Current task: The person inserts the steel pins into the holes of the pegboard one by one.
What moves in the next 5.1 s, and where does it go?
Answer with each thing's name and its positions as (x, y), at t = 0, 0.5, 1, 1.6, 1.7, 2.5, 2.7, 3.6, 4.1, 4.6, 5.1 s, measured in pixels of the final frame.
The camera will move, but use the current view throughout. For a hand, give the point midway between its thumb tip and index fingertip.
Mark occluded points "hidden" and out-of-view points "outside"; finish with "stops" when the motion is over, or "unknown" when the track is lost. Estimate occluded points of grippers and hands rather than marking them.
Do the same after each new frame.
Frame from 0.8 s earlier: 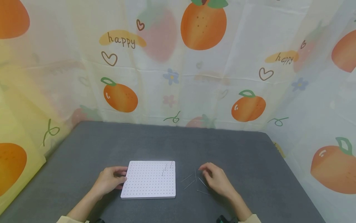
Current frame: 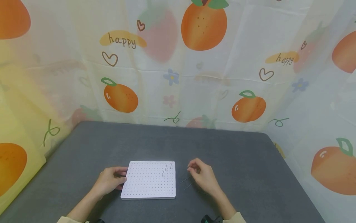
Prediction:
steel pin: (187, 169) (179, 169) (172, 170) (166, 172) stops
right hand: (185, 168) (178, 166) (171, 168) (165, 169) (164, 169) (164, 171) (164, 171) (173, 171) (185, 169) (197, 165) (204, 165)

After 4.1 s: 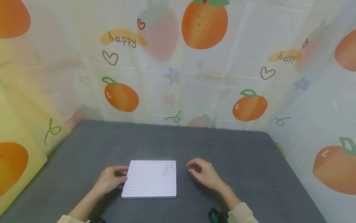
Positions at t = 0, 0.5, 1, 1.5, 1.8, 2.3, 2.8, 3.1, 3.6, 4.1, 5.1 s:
steel pin: (211, 168) (211, 168) (211, 168) (211, 168) (211, 168) (210, 168) (209, 167) (209, 167) (208, 166) (209, 164) (194, 163)
right hand: (185, 168) (198, 164) (205, 165) (206, 165) (206, 166) (206, 166) (206, 166) (207, 166) (207, 165) (205, 162) (190, 160)

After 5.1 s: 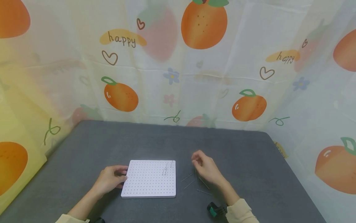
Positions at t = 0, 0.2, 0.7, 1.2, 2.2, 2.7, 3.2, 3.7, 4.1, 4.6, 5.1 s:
steel pin: (193, 162) (189, 163) (180, 165) (175, 164) (171, 167) stops
right hand: (189, 160) (186, 161) (179, 162) (174, 163) (169, 166) (170, 166) (178, 164) (188, 161) (195, 163) (199, 174) (200, 181)

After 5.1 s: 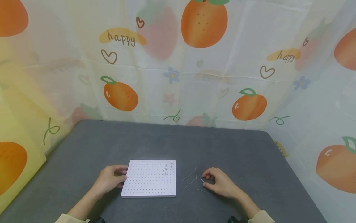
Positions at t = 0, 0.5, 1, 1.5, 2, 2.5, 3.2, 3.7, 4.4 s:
steel pin: (203, 181) (203, 181) (204, 178) (202, 178) (202, 178) (202, 179) (203, 175) (197, 169) (188, 168)
right hand: (200, 180) (200, 180) (202, 177) (201, 177) (201, 178) (201, 178) (200, 172) (196, 167) (185, 165)

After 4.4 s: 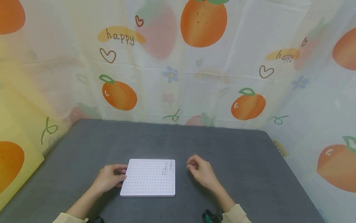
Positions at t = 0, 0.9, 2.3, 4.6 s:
steel pin: (187, 167) (174, 165) (168, 170) (168, 171)
right hand: (185, 165) (173, 164) (166, 168) (198, 176)

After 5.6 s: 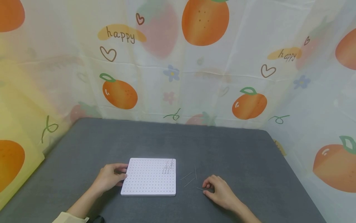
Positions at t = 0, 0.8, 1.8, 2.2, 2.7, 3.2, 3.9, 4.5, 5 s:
steel pin: (202, 190) (202, 189) (202, 187) (196, 182) (188, 176) (179, 173) (170, 173) (167, 175) (166, 176)
right hand: (200, 190) (201, 189) (200, 185) (194, 180) (186, 174) (178, 170) (169, 170) (165, 173) (164, 173)

